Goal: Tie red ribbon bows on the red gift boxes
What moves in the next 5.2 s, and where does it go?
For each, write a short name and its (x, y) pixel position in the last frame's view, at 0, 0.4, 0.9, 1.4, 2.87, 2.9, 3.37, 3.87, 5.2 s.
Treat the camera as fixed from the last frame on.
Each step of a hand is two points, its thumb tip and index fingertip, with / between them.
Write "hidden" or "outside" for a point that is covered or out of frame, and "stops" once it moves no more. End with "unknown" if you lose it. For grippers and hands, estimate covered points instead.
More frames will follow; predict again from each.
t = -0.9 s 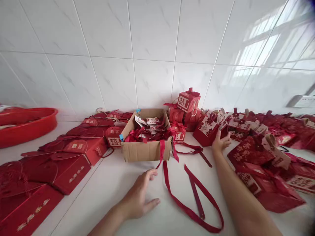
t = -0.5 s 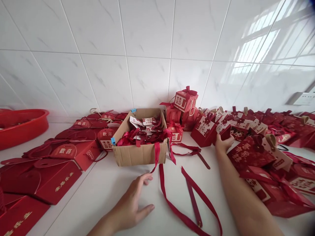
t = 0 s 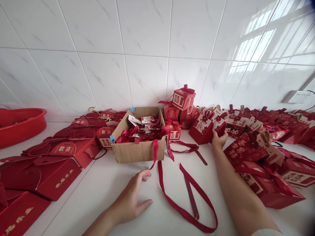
red square gift box with ribbon bow: (268, 186) (268, 186) (268, 186) (268, 186) (199, 127) (197, 127) (187, 129) stops
red tapered gift box with gold lettering: (244, 150) (244, 150) (244, 150) (244, 150) (244, 150) (244, 150) (244, 150) (244, 151) (233, 132)
left hand: (147, 199)/(149, 172) (147, 199)/(149, 172) (146, 198)/(149, 173) (148, 197)/(149, 172) (144, 200)/(150, 175) (143, 200)/(149, 175) (142, 200)/(150, 174) (146, 195)/(151, 172) (144, 189)/(146, 172)
right hand: (214, 130)/(221, 129) (215, 128)/(227, 124) (207, 130)/(215, 124) (206, 127)/(218, 123) (197, 132)/(213, 123) (194, 131)/(210, 123) (187, 137)/(199, 126) (246, 154)/(271, 147) (243, 129)/(246, 129)

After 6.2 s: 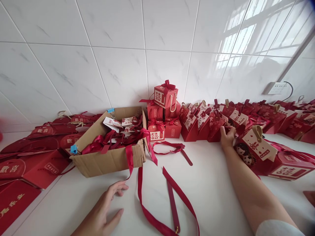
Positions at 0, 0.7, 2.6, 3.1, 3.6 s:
red gift box with couple print and gold strap: (256, 150) (256, 150) (261, 96) (234, 117) (246, 124)
right hand: (223, 125)/(226, 127) (210, 126)/(224, 120) (249, 105)/(256, 108) (230, 116)/(240, 113) (255, 119)/(266, 118)

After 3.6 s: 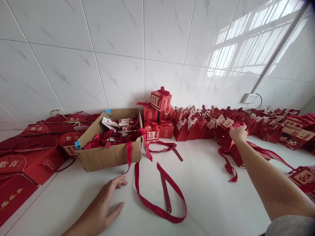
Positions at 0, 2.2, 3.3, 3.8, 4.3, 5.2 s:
red square gift box with ribbon bow: (246, 154) (246, 154) (246, 154) (246, 154) (209, 141) (145, 118)
right hand: (232, 122)/(241, 122) (214, 133)/(221, 133) (209, 137)/(208, 135) (242, 151)/(273, 150) unknown

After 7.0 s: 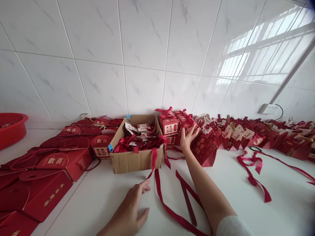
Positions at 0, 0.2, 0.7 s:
right hand: (182, 129)/(194, 124) (173, 129)/(188, 123) (170, 126)/(182, 120)

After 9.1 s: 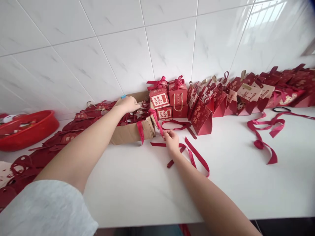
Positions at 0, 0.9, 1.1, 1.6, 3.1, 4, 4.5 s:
red gift box with white flap and couple print: (5, 176) (5, 176) (5, 176) (5, 176) hidden (121, 199) (122, 196)
left hand: (139, 108)/(136, 109) outside outside outside unknown
right hand: (166, 133)/(164, 133) outside outside outside unknown

